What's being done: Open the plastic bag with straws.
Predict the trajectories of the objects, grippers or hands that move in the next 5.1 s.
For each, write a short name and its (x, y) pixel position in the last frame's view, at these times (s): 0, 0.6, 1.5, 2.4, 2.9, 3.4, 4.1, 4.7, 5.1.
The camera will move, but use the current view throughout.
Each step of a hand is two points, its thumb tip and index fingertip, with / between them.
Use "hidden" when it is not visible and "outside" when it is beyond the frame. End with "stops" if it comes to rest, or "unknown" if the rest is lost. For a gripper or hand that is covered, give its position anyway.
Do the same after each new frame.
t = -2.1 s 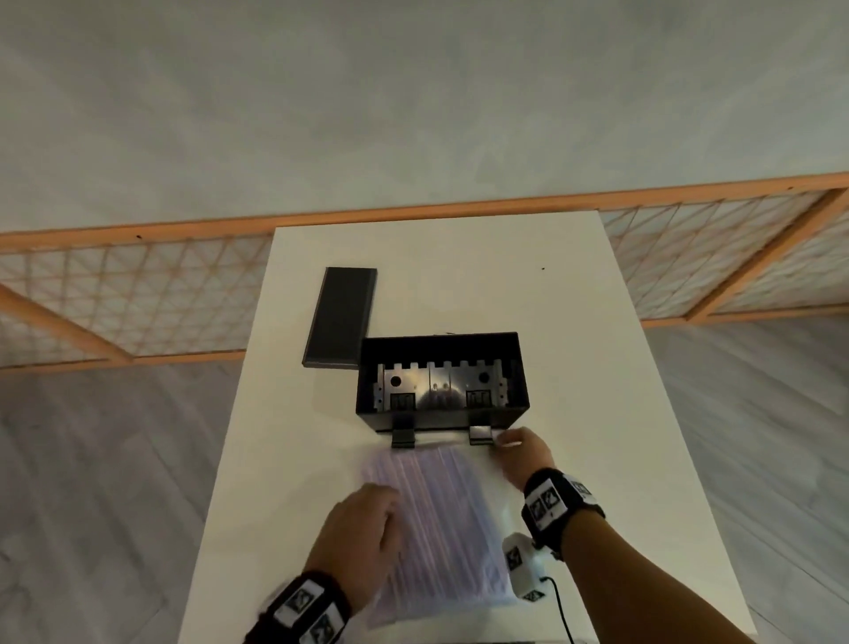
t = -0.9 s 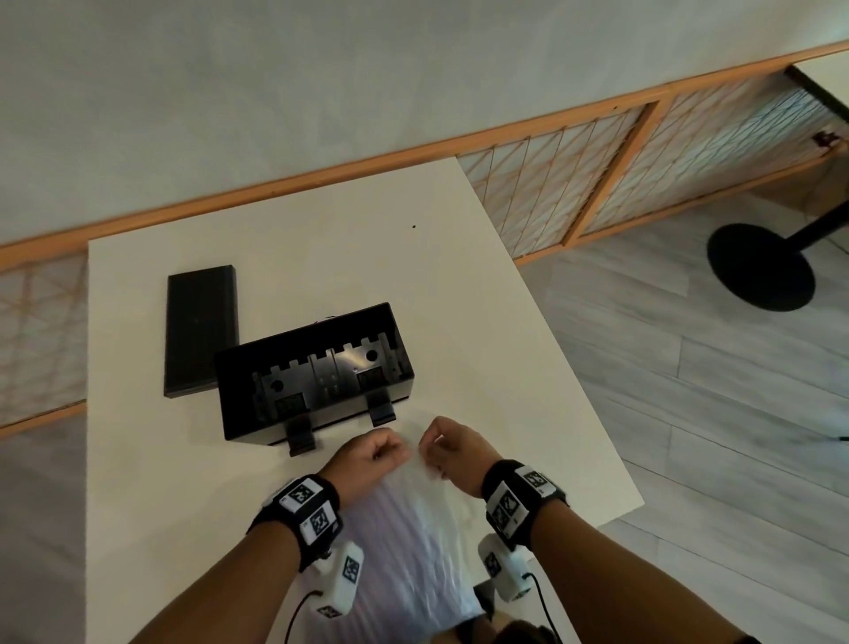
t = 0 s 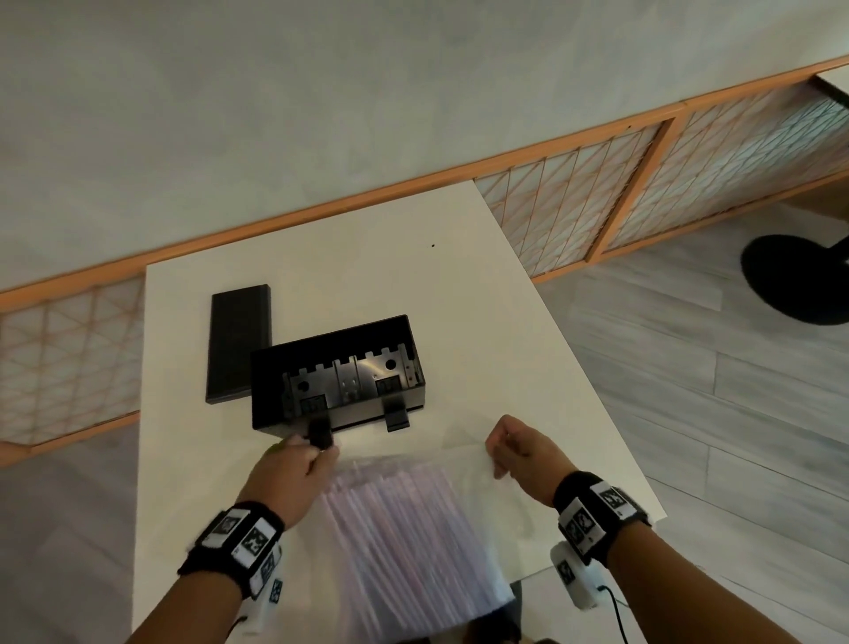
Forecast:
clear plastic bag: (414, 538) (407, 481) (422, 488) (412, 515) (412, 500) (417, 476) (389, 545) (402, 557) (416, 540)
bunch of pink and purple striped straws: (411, 547) (410, 480) (434, 490) (410, 516) (389, 484) (397, 482) (382, 478) (391, 492) (403, 461)
left hand: (333, 444)/(313, 485) (328, 495)/(330, 459) (334, 479)/(353, 493) (402, 617)/(365, 499) (375, 540)/(372, 533) (419, 555)/(404, 511) (350, 510)/(366, 498) (360, 527)/(372, 517) (387, 526)/(395, 514)
right hand: (500, 447)/(497, 453) (504, 464)/(484, 449) (484, 506)/(444, 449) (454, 524)/(430, 474) (429, 548)/(394, 493) (412, 516)/(420, 433) (403, 523)/(410, 463) (400, 584)/(388, 458) (389, 544)/(380, 462)

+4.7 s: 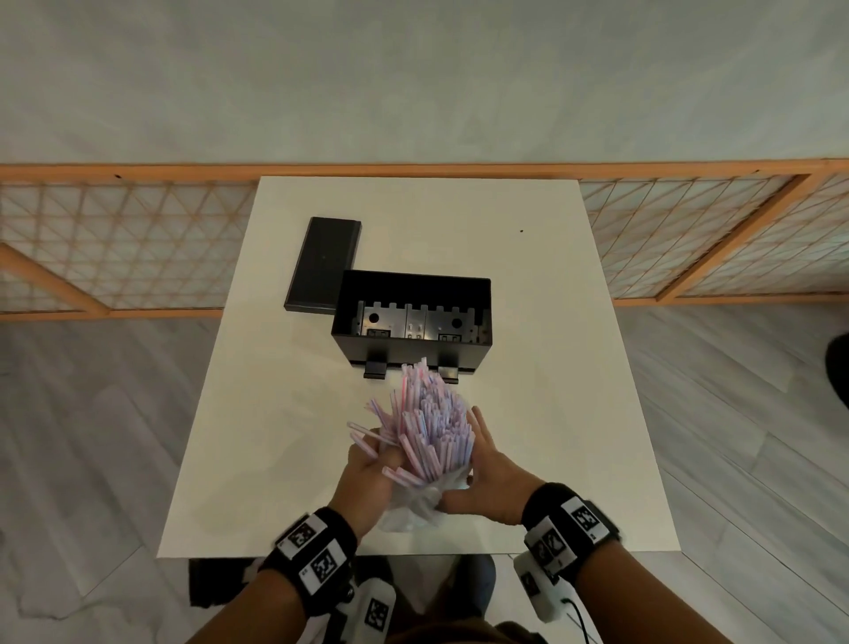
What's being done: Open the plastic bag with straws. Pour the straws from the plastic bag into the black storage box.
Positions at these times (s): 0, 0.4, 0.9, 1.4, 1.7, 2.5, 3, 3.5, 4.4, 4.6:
clear plastic bag: (419, 494) (444, 482) (416, 468) (403, 440) (425, 386) (383, 267) (366, 254) (405, 210) (391, 235) (389, 232)
bunch of pink and purple striped straws: (424, 436) (451, 409) (446, 382) (436, 362) (422, 348) (392, 296) (379, 283) (418, 257) (415, 264) (412, 272)
left hand: (402, 447)/(415, 442) (444, 441)/(450, 435) (389, 375)/(391, 394) (368, 365)/(364, 336) (430, 461)/(404, 317) (387, 313)/(425, 268) (368, 273)/(390, 245) (418, 305)/(402, 236) (412, 311)/(384, 273) (411, 308)/(386, 266)
right hand: (427, 503)/(443, 397) (430, 464)/(438, 396) (421, 432)/(427, 382) (415, 404)/(401, 387) (430, 326)/(393, 340) (409, 225)/(400, 209) (376, 330)/(385, 234) (394, 262)/(401, 230) (389, 281)/(400, 236) (388, 285)/(407, 232)

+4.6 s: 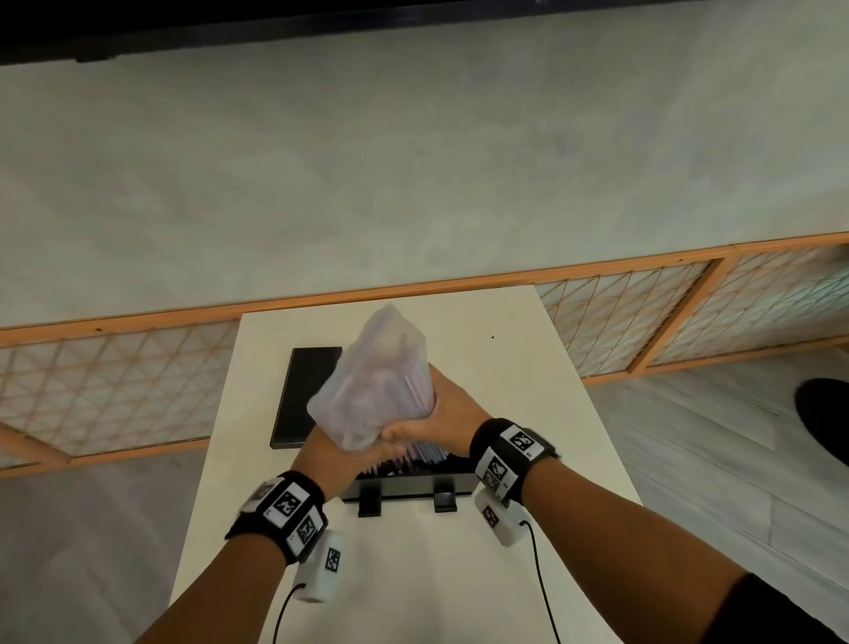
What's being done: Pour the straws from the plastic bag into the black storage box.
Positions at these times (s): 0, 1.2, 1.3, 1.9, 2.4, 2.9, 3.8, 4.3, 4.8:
clear plastic bag: (375, 377) (382, 352) (386, 359) (354, 358) (369, 378) (411, 375) (367, 324) (320, 363) (175, 426)
bunch of pink and purple striped straws: (401, 414) (388, 445) stops
left hand: (404, 451)/(374, 407) (348, 374)/(354, 353) (348, 376)/(357, 369) (314, 397)/(302, 370) (341, 423)/(348, 386) (353, 412)/(365, 394) (230, 367)/(257, 370) (206, 375)/(239, 373) (30, 477)/(77, 446)
right hand: (380, 432)/(392, 373) (418, 363)/(427, 336) (417, 370)/(421, 342) (395, 417)/(388, 418) (380, 383)/(368, 375) (395, 383)/(390, 362) (411, 355)/(401, 348) (387, 357)/(408, 319) (289, 418)/(271, 375)

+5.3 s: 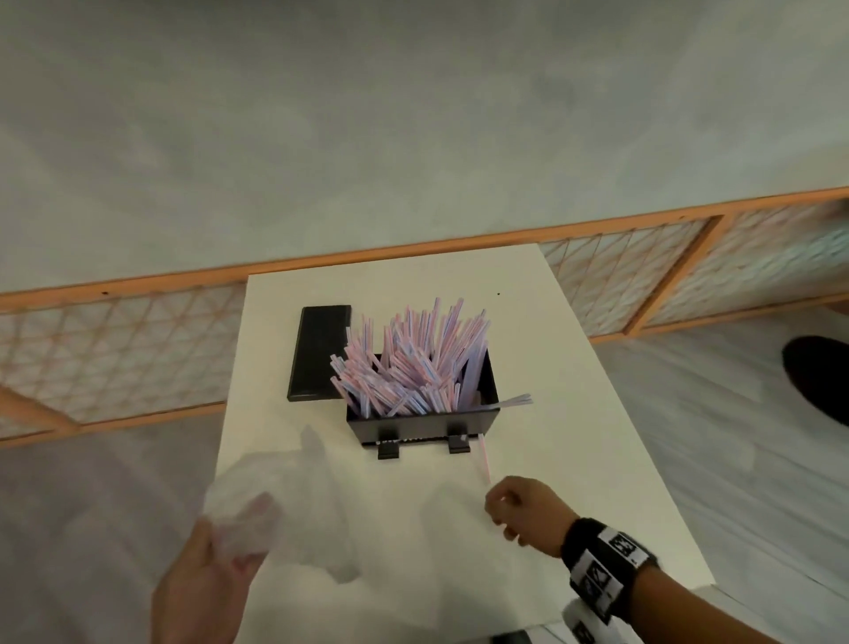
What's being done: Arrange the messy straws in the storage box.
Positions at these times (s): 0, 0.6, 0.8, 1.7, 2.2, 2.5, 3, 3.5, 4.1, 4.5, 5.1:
bunch of pink and purple striped straws: (415, 369) (415, 369) (415, 369) (415, 369) (434, 357) (433, 348) (418, 355) (413, 352) (415, 350) (413, 349) (398, 354)
left hand: (186, 528)/(283, 476) (236, 525)/(208, 515) (218, 525)/(199, 507) (428, 462)/(430, 467) (466, 415)/(461, 410) (449, 406)/(456, 403) (442, 395)/(436, 415) (421, 390)/(415, 400) (401, 377)/(418, 401) (411, 371)/(447, 357) (404, 406)/(404, 412)
right hand: (490, 509)/(491, 512) (478, 445)/(484, 455) (486, 476)/(488, 483) (483, 383)/(476, 372) (495, 401)/(491, 382) (448, 397)/(434, 391) (441, 411)/(428, 398) (411, 407)/(409, 395) (465, 308)/(468, 340) (432, 347)/(432, 365) (424, 389)/(436, 392)

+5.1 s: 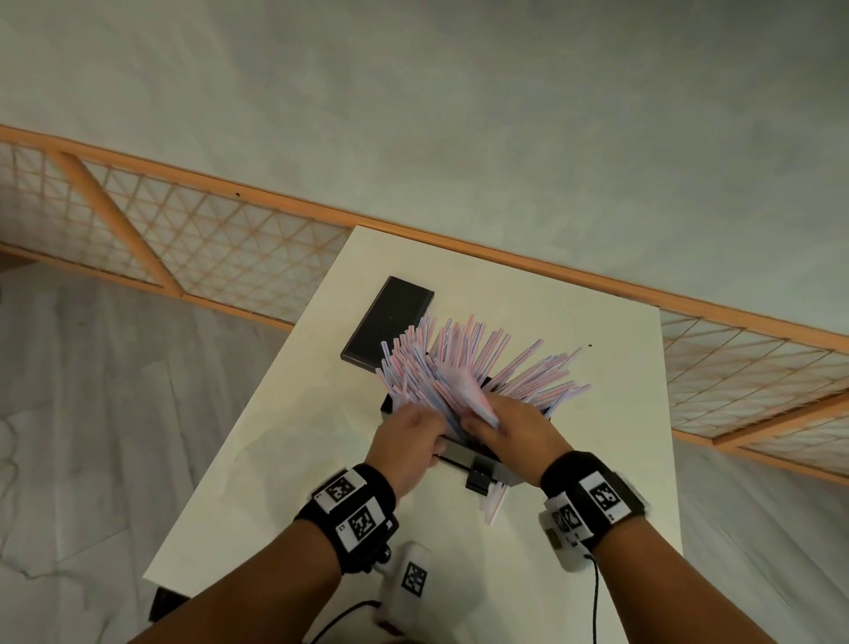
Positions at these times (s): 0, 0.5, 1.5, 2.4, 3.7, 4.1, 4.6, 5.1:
bunch of pink and purple striped straws: (458, 374) (461, 377) (461, 382) (440, 370) (436, 368) (432, 371) (438, 374) (433, 365)
left hand: (440, 426)/(438, 432) (420, 407)/(426, 412) (455, 444)/(453, 442) (510, 441)/(485, 403) (467, 419)/(442, 448) (450, 406)/(443, 427) (440, 384)/(446, 403) (503, 390)/(490, 364)
right hand: (468, 419)/(479, 428) (463, 425)/(459, 427) (531, 390)/(534, 399) (494, 399)/(503, 413) (481, 364)/(489, 388) (464, 374)/(478, 389) (494, 351)/(499, 364) (503, 359)/(492, 355)

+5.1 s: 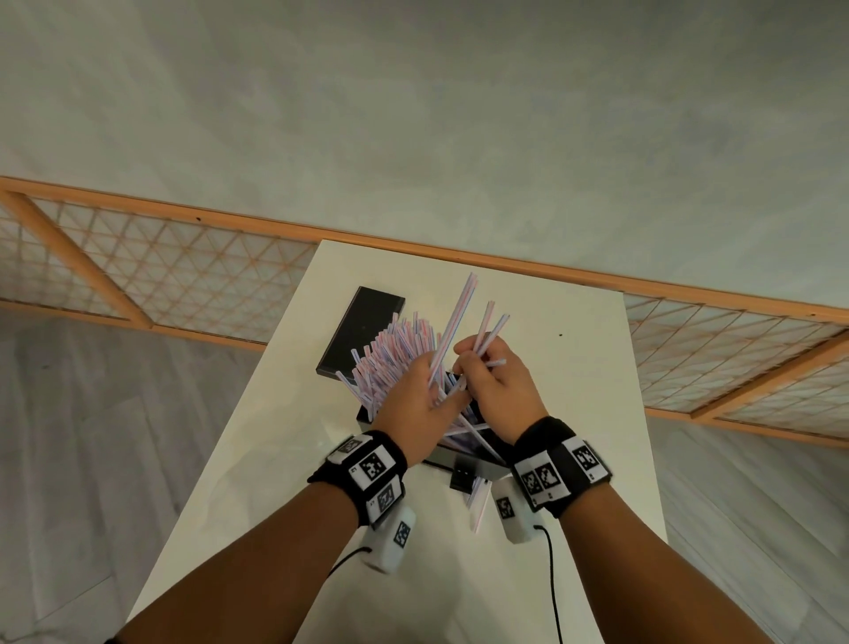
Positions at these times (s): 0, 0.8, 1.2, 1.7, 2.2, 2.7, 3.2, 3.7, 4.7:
left hand: (472, 385)/(459, 362) (482, 368)/(488, 370) (435, 361)/(463, 361) (403, 442)/(379, 464) (394, 403)/(380, 397) (364, 389)/(360, 412) (398, 348)/(389, 372) (374, 354)/(395, 378) (379, 417)/(381, 417)
right hand: (469, 356)/(458, 353) (497, 292)/(482, 335) (438, 338)/(449, 343) (436, 428)/(445, 432) (404, 432)/(411, 409) (428, 416)/(442, 412) (385, 398)/(400, 389) (450, 323)/(437, 345) (428, 421)/(432, 419)

